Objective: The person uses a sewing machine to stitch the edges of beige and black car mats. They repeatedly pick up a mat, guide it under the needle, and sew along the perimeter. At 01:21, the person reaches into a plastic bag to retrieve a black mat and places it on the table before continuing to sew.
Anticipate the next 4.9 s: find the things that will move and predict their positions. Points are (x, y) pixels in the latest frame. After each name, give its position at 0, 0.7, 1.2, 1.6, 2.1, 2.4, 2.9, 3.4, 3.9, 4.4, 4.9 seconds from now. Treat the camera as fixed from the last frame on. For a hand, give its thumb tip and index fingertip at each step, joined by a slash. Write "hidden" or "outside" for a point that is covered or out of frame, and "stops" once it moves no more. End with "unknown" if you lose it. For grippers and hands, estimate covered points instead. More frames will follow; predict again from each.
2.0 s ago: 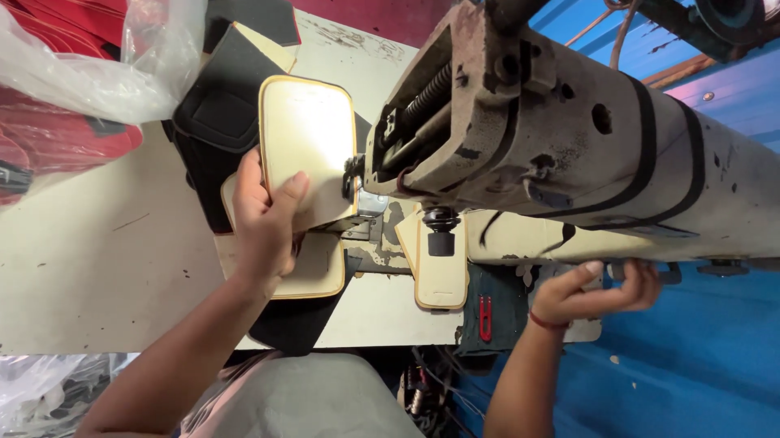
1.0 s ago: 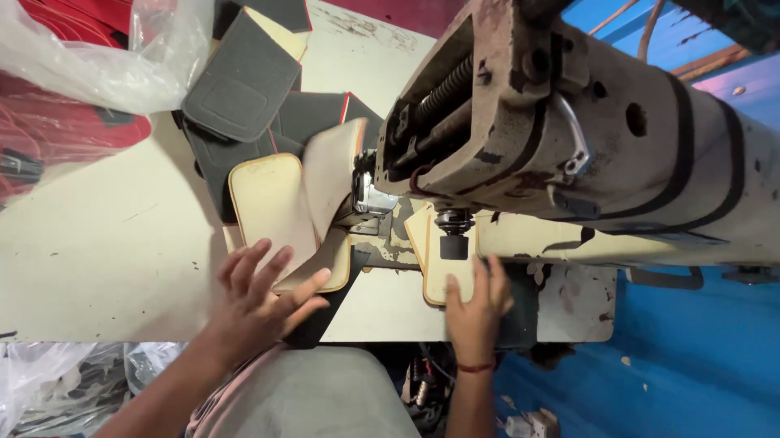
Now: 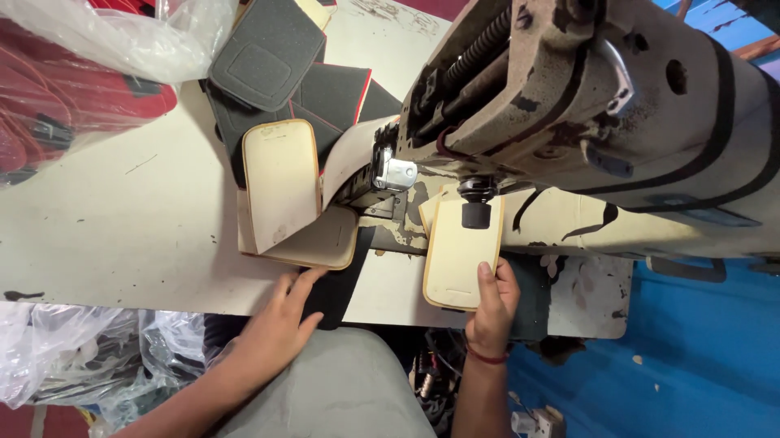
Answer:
beige mat with tan edging: (463, 249) (492, 304) (354, 276) (349, 274) (340, 258) (335, 246) (336, 233) (335, 224) (339, 218) (333, 218) (336, 194)
black mat panel: (335, 290) (373, 292) (348, 228) hidden hidden hidden hidden hidden hidden hidden hidden
left hand: (318, 320)/(316, 264) (353, 292)/(330, 222) (299, 256)/(334, 248) (325, 271)/(338, 248) (318, 255)/(331, 231) (318, 229)/(326, 212) (319, 212)/(327, 199) (316, 204)/(327, 189) (314, 207)/(329, 187) (320, 257)/(326, 236) (326, 242)/(339, 219)
right hand: (487, 265)/(477, 260) (511, 312)/(503, 297) (380, 306)/(398, 269) (378, 306)/(397, 275) (383, 270)/(379, 266) (379, 249)/(369, 252) (559, 266)/(580, 257) (619, 245)/(666, 246) (374, 288)/(363, 277) (371, 289)/(355, 286) (376, 268)/(360, 268)

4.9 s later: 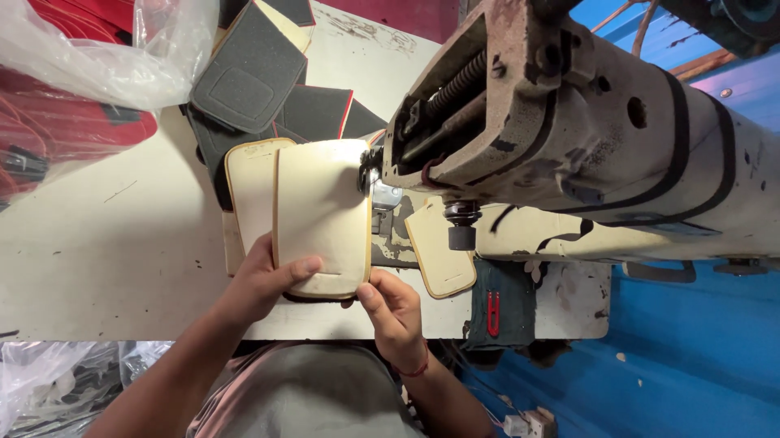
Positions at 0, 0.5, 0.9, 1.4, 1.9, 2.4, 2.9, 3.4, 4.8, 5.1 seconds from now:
beige mat with tan edging: (322, 219) (322, 167) (325, 134) (283, 157) (293, 204) (294, 204) (295, 198) (304, 176) (319, 218) (315, 224)
left hand: (313, 265)/(325, 240) (314, 204)/(322, 176) (327, 172)/(333, 143) (315, 190)/(317, 172) (343, 237)/(338, 217) (326, 230)/(327, 215) (332, 222)/(323, 196) (306, 192)/(331, 199) (294, 222)/(266, 180) (309, 246)/(299, 211)
right hand: (364, 288)/(348, 288) (366, 242)/(350, 242) (361, 285)/(352, 284) (366, 290)/(363, 287) (363, 288)/(363, 287) (364, 287)/(362, 286) (364, 286)/(362, 284) (363, 287)/(363, 284) (366, 287)/(358, 271) (361, 288)/(345, 277)

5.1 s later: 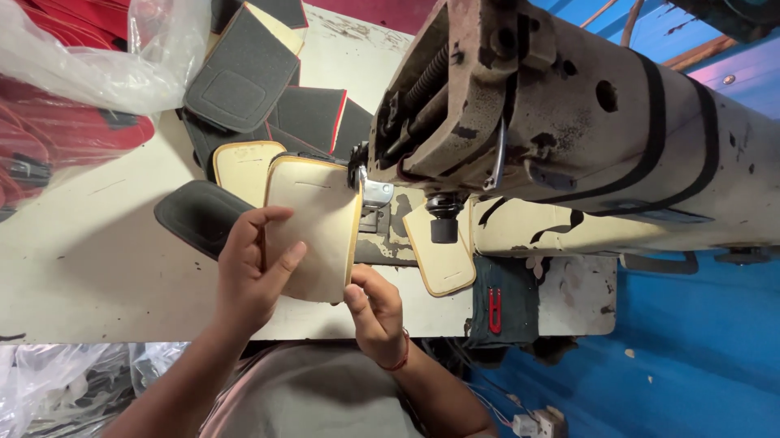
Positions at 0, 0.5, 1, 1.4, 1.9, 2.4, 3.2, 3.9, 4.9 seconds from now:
beige mat with tan edging: (312, 227) (311, 225) (314, 195) (314, 157) (316, 124) (267, 245) stops
clear plastic bag of black mats: (154, 363) (154, 363) (154, 363) (154, 363) (154, 363) (154, 363) (154, 363) (160, 362) outside
left hand: (298, 249)/(287, 214) (304, 259)/(286, 226) (312, 226)/(288, 197) (312, 182)/(292, 156) (313, 146)/(294, 123) (325, 171)/(306, 149) (209, 352)/(214, 338) (182, 336)/(172, 331) outside
right hand: (350, 290)/(335, 280) (358, 277)/(340, 282) (366, 247)/(352, 252) (580, 269)/(595, 265) (595, 260)/(625, 254) (599, 262)/(630, 255) unknown

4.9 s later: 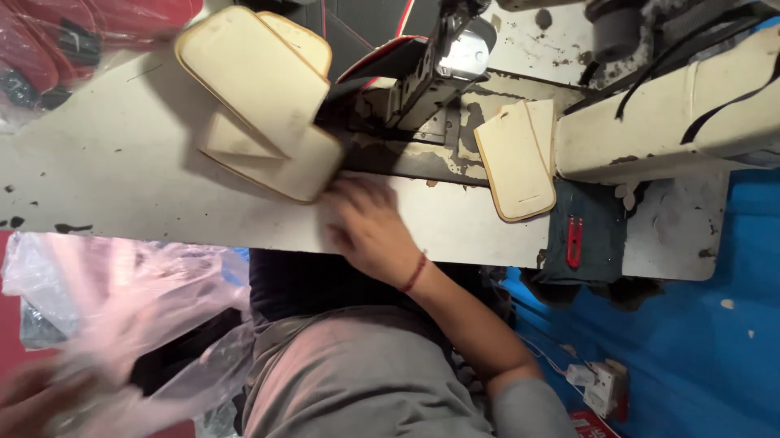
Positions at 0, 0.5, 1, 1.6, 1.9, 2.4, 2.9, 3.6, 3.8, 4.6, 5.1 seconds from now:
clear plastic bag of black mats: (165, 341) (111, 404) (70, 245) (88, 208) (87, 180) (121, 177) (145, 197) (126, 166) (177, 137) (210, 157) (170, 177)
stack of black mat panels: hidden hidden hidden hidden hidden (239, 255) (233, 299) (377, 237) (462, 199) (446, 200) (430, 197)
stack of black mat panels: (183, 353) (160, 321) (97, 235) (166, 216) (202, 180) (221, 172) stops
right hand: (334, 228)/(329, 195) (293, 387)/(245, 338) (347, 186)/(337, 123) (256, 20)/(282, 23) (280, 118)/(289, 115) (313, 254)/(292, 204) (303, 283)/(297, 274) (393, 263)/(411, 208) (471, 232)/(514, 197) (445, 230)/(500, 188) (425, 196)/(458, 160)

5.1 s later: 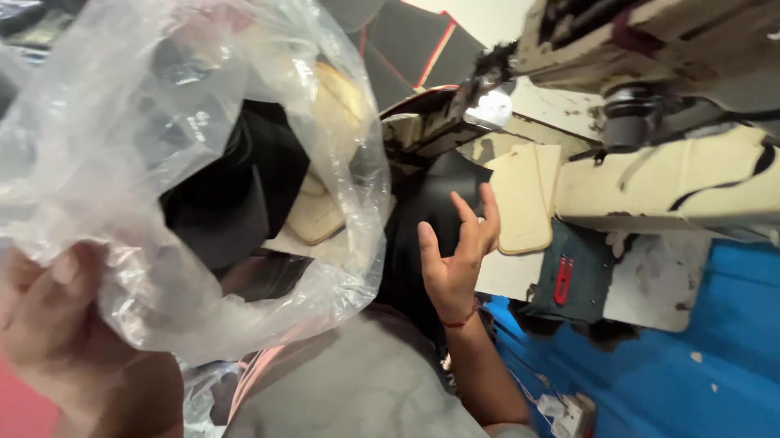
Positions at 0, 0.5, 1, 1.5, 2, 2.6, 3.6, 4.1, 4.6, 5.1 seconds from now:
clear plastic bag of black mats: (201, 183) (176, 199) (188, 191) (191, 188) (196, 178) (223, 179) (203, 237) (192, 271) (93, 429) (227, 301)
stack of black mat panels: (238, 183) (222, 235) (239, 227) (247, 215) (251, 203) (266, 211) (452, 234) (444, 232) (434, 226) (447, 234)
left hand: (24, 234)/(89, 182) (17, 319)/(79, 234) (37, 309)/(87, 223) (84, 271)/(137, 223) (108, 261)/(141, 220) (136, 257)/(162, 208) unknown
right hand: (424, 222)/(459, 193) (231, 177)/(196, 117) (296, 210)/(264, 208) (265, 211)/(274, 129) (279, 219)/(267, 141) (269, 194)/(272, 151) (460, 274)/(465, 258) (440, 272)/(456, 248) (421, 265)/(445, 234) (425, 274)/(451, 244)

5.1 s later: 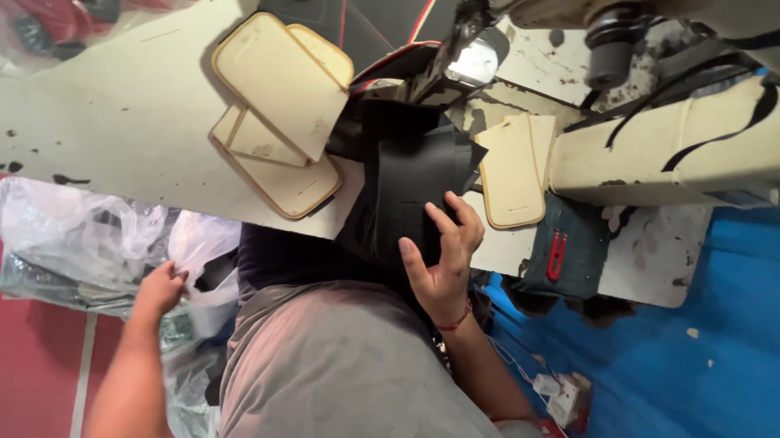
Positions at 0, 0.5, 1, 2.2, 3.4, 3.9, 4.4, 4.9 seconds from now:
clear plastic bag of black mats: (205, 270) (198, 225) stops
stack of black mat panels: (420, 195) (460, 164) (478, 125) (450, 115) stops
beige mat with tan edging: (509, 173) (509, 173) (509, 173) (407, 200) (385, 156) (381, 143) (380, 140) (383, 133)
left hand: (187, 271)/(181, 272) (200, 262)/(200, 269) (293, 279)/(287, 276) (367, 183)/(384, 168) (375, 116)/(390, 101) (371, 95)/(389, 81) (370, 90)/(387, 77) (366, 80)/(385, 68)
right hand: (404, 240)/(430, 208) (408, 243)/(434, 208) (399, 233)/(428, 190) (456, 218)/(464, 204) (442, 146)/(431, 155) (607, 157)/(628, 145) (690, 177)/(754, 174) (416, 195)/(410, 179)

